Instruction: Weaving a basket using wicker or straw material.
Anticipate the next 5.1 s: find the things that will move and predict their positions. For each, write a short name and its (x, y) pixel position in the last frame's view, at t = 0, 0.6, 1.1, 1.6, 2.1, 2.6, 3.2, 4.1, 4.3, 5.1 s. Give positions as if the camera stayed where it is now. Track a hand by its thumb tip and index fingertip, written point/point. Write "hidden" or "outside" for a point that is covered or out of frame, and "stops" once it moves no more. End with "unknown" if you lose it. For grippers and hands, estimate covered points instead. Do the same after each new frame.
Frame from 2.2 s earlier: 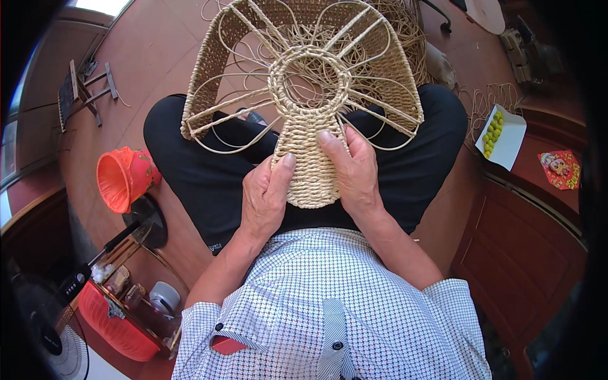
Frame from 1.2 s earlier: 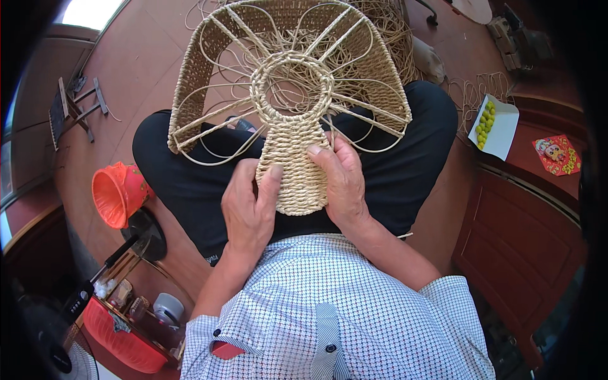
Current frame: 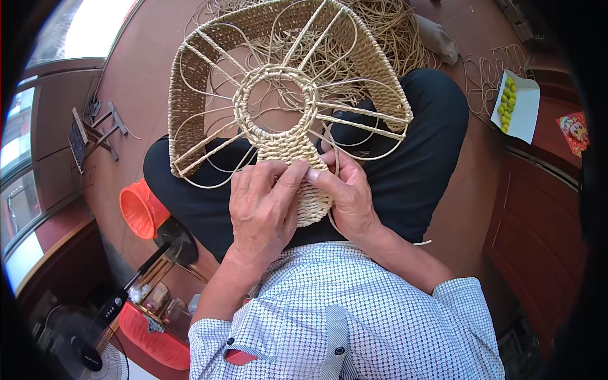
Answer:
short straw cord offcut: (334, 222) (334, 222) (334, 222) (334, 222) (334, 222) (334, 222) (334, 222) (367, 214) (356, 221) hidden
left hand: (293, 185)/(304, 158) (291, 173)/(301, 153) (271, 164)/(261, 143) (268, 178)/(250, 160) (278, 177)/(285, 164) (268, 171)/(288, 175) (253, 178)/(282, 176) (308, 236)/(314, 217) (343, 266)/(352, 224) (133, 195)/(129, 186)
right hand: (314, 169)/(310, 164) (312, 168)/(306, 156) (306, 160)/(298, 154) (308, 158)/(300, 151) (305, 148)/(296, 145) (309, 140)/(295, 140) (322, 161)/(313, 162) (375, 183)/(359, 196) (355, 215)/(332, 220) (351, 169)/(340, 176)

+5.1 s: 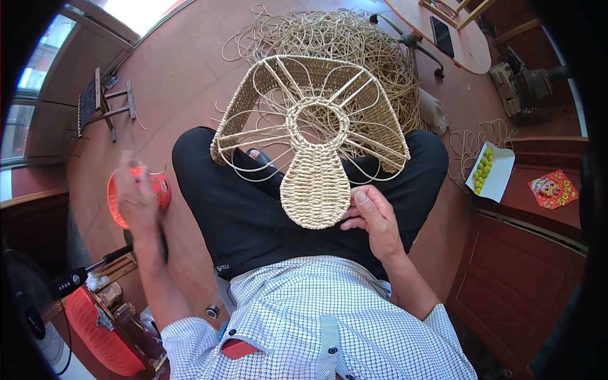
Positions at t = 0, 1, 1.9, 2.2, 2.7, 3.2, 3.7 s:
orange lined waste bin: (143, 195) (143, 195) (143, 195) (131, 196) (139, 150) (200, 122) (152, 69)
left hand: (145, 167)/(142, 158) (274, 153)/(268, 152) (154, 165)/(146, 162) (150, 197)/(142, 197) (162, 172)/(158, 167) (226, 155)/(219, 150) (139, 93)/(156, 63)
right hand: (359, 194)/(347, 200) (347, 164)/(349, 161) (385, 118)/(384, 119) (392, 122)/(388, 123) (394, 133)/(395, 140) (398, 143)/(402, 151) (401, 140)/(410, 156)

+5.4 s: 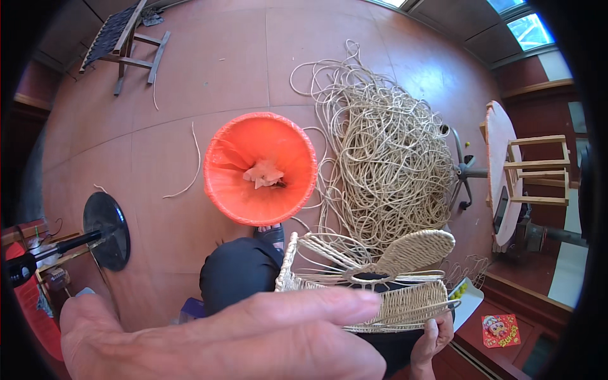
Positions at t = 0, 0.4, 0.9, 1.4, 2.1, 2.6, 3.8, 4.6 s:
woven straw basket frame: (371, 285) (371, 277) (370, 273) (365, 270) (344, 260) (333, 264) (303, 227) (290, 237)
orange lined waste bin: (260, 169) (260, 169) (264, 157) (270, 84) stops
right hand: (430, 319)/(428, 326) (433, 319)/(431, 326) (430, 314)/(426, 320) (428, 315)/(424, 320) (424, 308)/(426, 305) (422, 287)/(420, 280) unknown

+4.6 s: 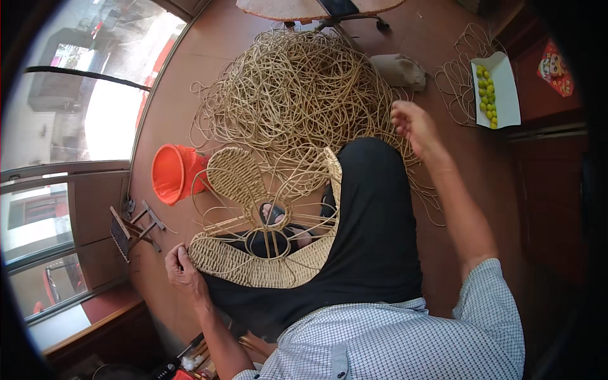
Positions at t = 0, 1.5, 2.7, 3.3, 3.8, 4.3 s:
woven straw basket frame: (268, 220) (278, 206) (271, 221) stops
long straw cord: hidden (400, 113) (289, 258) (334, 265) (295, 230) (327, 213)
left hand: (179, 249)/(182, 246) (183, 256)/(186, 252) (162, 333)/(164, 335) (329, 300)/(349, 281) (166, 315)/(173, 312) (154, 318)/(149, 316)
right hand: (399, 104)/(394, 105) (423, 56)/(417, 47) (483, 58)/(481, 49) (346, 176)/(337, 172) (446, 65)/(442, 56) (442, 78)/(433, 63)

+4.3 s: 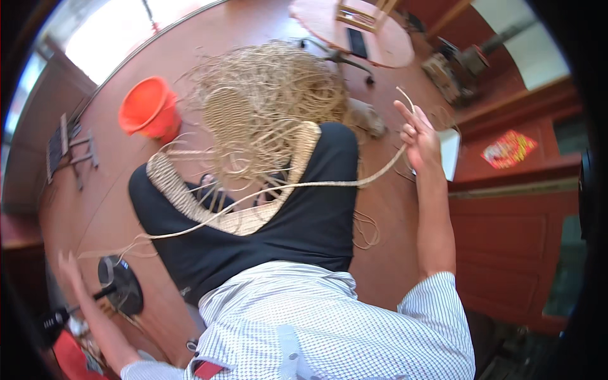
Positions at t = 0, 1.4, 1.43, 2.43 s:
long straw cord: (275, 188) (166, 228) (167, 229) (172, 231)
left hand: (53, 250)/(49, 246) (229, 235)/(220, 196) (230, 230)/(223, 194) (238, 166)/(233, 167)
right hand: (405, 115)/(402, 106) (228, 212)/(223, 212) (231, 210)/(226, 211) (251, 156)/(244, 155)

